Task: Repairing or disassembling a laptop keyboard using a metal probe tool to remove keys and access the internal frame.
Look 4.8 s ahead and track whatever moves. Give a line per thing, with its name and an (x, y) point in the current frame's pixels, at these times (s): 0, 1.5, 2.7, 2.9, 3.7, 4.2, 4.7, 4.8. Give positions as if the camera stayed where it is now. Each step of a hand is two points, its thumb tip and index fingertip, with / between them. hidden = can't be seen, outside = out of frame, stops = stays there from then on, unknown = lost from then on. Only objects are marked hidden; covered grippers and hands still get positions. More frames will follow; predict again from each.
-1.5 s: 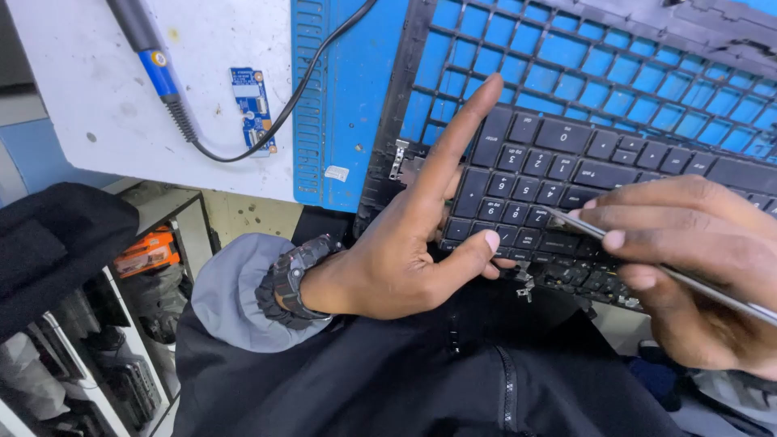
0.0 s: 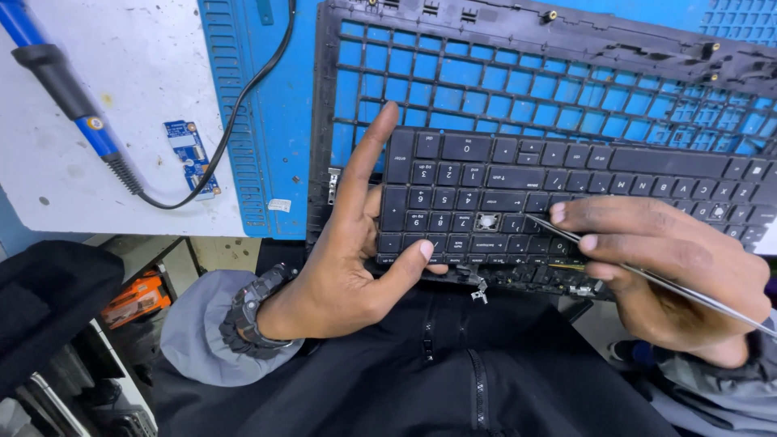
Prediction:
black laptop keyboard: (585, 198) (596, 196) (590, 195) (594, 200) (566, 194) (569, 195) (581, 197) (585, 198)
long metal tweezers: (656, 277) (675, 262) (664, 271) (681, 263) (626, 299) (627, 304) (598, 351) (611, 345)
left hand: (433, 241)/(382, 117) (434, 235)/(385, 120) (437, 231)/(386, 116) (435, 231)/(390, 123) (424, 226)/(378, 110) stops
right hand: (598, 268)/(580, 244) (589, 231)/(570, 225) (571, 239)/(560, 228) (651, 266)/(628, 242) (567, 293)/(557, 269) (556, 292)/(550, 270) (538, 316)/(531, 285) (543, 310)/(541, 281)

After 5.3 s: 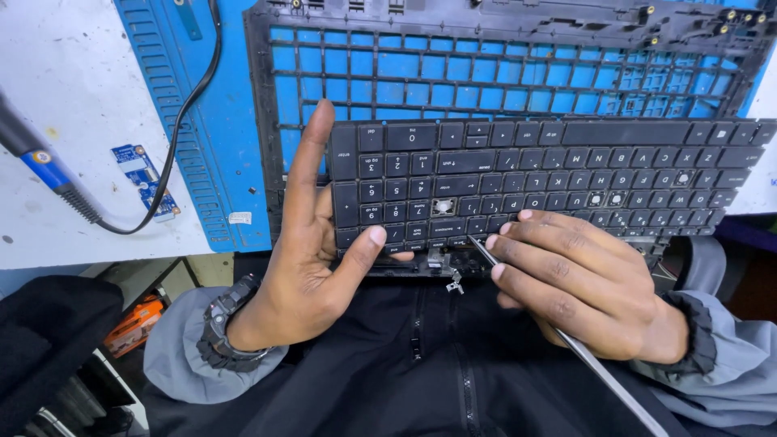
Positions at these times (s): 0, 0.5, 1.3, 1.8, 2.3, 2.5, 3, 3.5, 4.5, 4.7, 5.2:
black laptop keyboard: (537, 182) (539, 185) (540, 184) (551, 180) (547, 173) (551, 173) (554, 180) (548, 175) (557, 177) (576, 180) (576, 208)
long metal tweezers: (568, 337) (590, 318) (711, 254) (766, 246) (762, 255) (763, 259) (748, 253) (707, 272) (624, 311) (717, 279) (743, 292)
left hand: (379, 228)/(319, 126) (383, 231)/(318, 123) (379, 226)/(317, 125) (383, 221)/(324, 120) (380, 221)/(308, 112) (379, 219)/(316, 116) (380, 224)/(317, 122) (380, 221)/(310, 117) (386, 218)/(323, 118) (406, 243)/(335, 128) (529, 313)/(528, 254)
right hand: (503, 298)/(496, 269) (509, 294)/(507, 259) (772, 283)/(719, 241) (720, 243)/(731, 228) (682, 246)/(684, 231) (675, 241)/(684, 223) (683, 249)/(695, 222) (614, 253)/(608, 229) (589, 272)/(578, 257) (635, 259)/(621, 237) (668, 282)/(651, 262)

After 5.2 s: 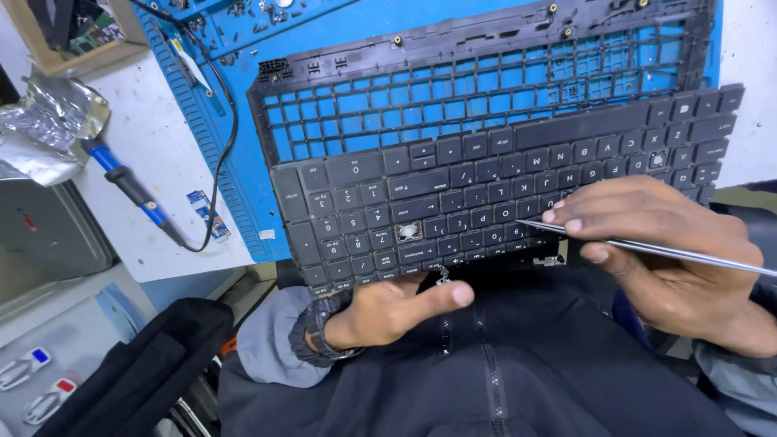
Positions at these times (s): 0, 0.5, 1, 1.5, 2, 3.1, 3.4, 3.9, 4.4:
black laptop keyboard: (500, 191) (492, 187) (487, 185) (478, 185) (492, 195) (481, 184) (485, 185) (478, 190) (464, 194)
long metal tweezers: (656, 250) (654, 231) (627, 234) (560, 267) (551, 265) (550, 258) (559, 266) (575, 278) (598, 330)
left hand: (464, 288)/(468, 238) (482, 247)/(506, 235) (465, 246)/(495, 224) (456, 252)/(482, 224) (461, 280)/(483, 255) (454, 260)/(477, 229) (457, 256)/(478, 242) (454, 263)/(475, 234) (434, 273)/(457, 251)
right hand: (582, 248)/(569, 231) (580, 234)/(579, 218) (594, 238)/(574, 219) (516, 270)/(499, 239) (523, 275)/(497, 239) (508, 261)/(490, 235) (515, 264)/(495, 232) (523, 267)/(500, 247) (618, 359)/(576, 297)

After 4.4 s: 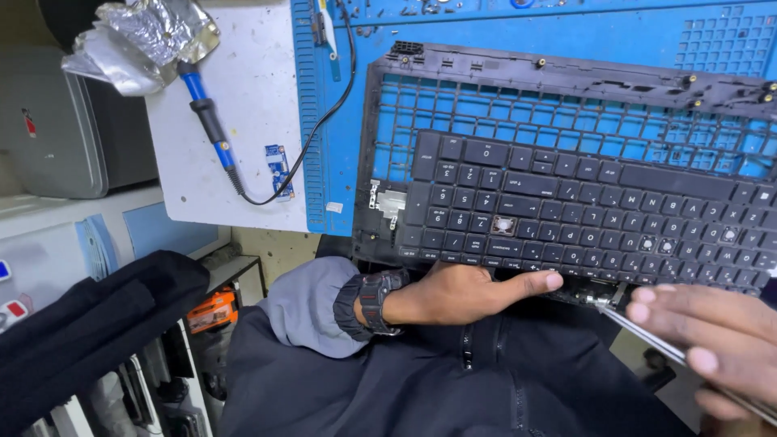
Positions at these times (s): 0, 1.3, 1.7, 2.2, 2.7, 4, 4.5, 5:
black laptop keyboard: (591, 215) (586, 217) (583, 218) (583, 218) (586, 219) (597, 232) (589, 222) (563, 221)
long metal tweezers: (698, 368) (591, 213) (592, 211) (588, 213) (589, 216) (670, 285) outside outside
left hand: (556, 280)/(550, 267) (545, 261)/(561, 229) (543, 260)/(557, 228) (544, 260)/(560, 232) (546, 263)/(565, 230) (550, 271)/(570, 231) (492, 283)/(536, 256) (454, 274)/(512, 261)
right hand: (718, 397)/(676, 334) (544, 221)/(523, 193) (548, 224)/(528, 194) (541, 221)/(520, 195) (547, 222)/(526, 196) (634, 296)/(597, 236) outside/(745, 311) outside

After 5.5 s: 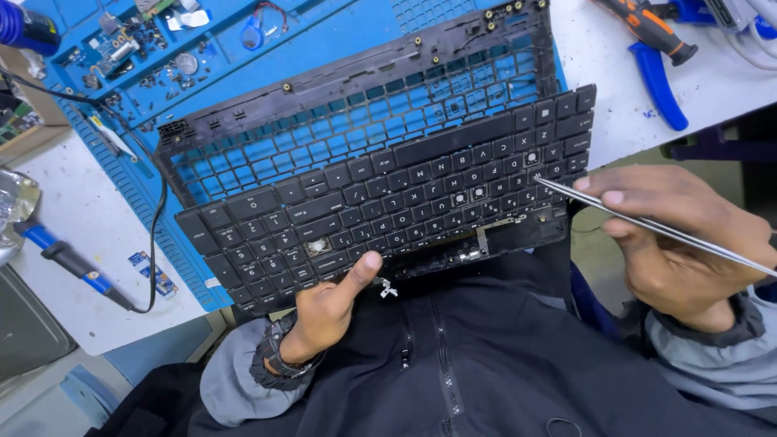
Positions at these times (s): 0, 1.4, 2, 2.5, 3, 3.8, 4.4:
black laptop keyboard: (391, 204) (370, 207) (370, 200) (351, 204) (336, 194) (332, 199) (340, 199)
long metal tweezers: (662, 228) (665, 171) (659, 174) (652, 174) (649, 165) (632, 170) (639, 183)
left hand: (341, 286)/(365, 263) (348, 286)/(344, 268) (352, 275)/(355, 271) (331, 262)/(302, 299) (338, 259)/(310, 274) (367, 263)/(343, 305) (375, 263)/(392, 251)
right hand: (609, 218)/(611, 193) (604, 173)/(603, 146) (590, 167)/(586, 148) (606, 168)/(602, 151) (582, 164)/(574, 142) (571, 168)/(565, 149) (570, 162)/(558, 160)

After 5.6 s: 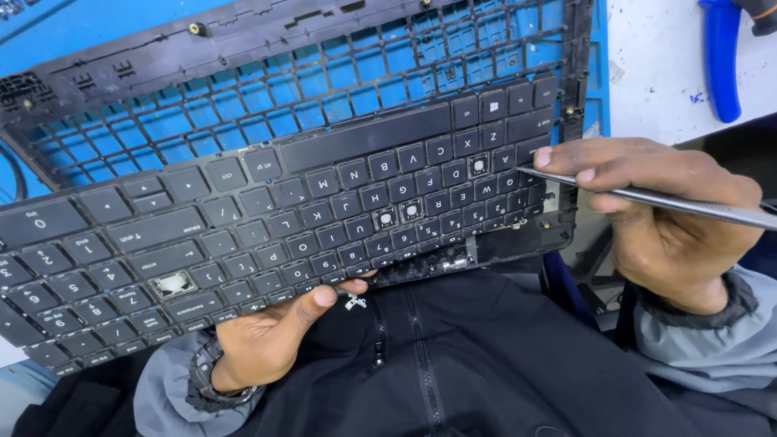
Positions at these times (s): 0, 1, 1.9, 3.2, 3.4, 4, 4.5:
black laptop keyboard: (283, 223) (283, 225) (284, 221) (277, 218) (272, 224) (292, 223) (307, 214)
long metal tweezers: (656, 198) (647, 197) (643, 201) (671, 217) (656, 219) (640, 214) (637, 293)
left hand: (330, 298)/(334, 319) (329, 304)/(301, 338) (328, 298)/(270, 346) (320, 293)/(345, 290) (317, 296)/(340, 298) (329, 301)/(354, 282) (342, 298)/(374, 284)
right hand: (594, 203)/(581, 180) (598, 203)/(586, 179) (606, 211)/(582, 184) (587, 210)/(573, 179) (579, 214)/(570, 181) (583, 222)/(577, 192) (539, 221)/(533, 209)

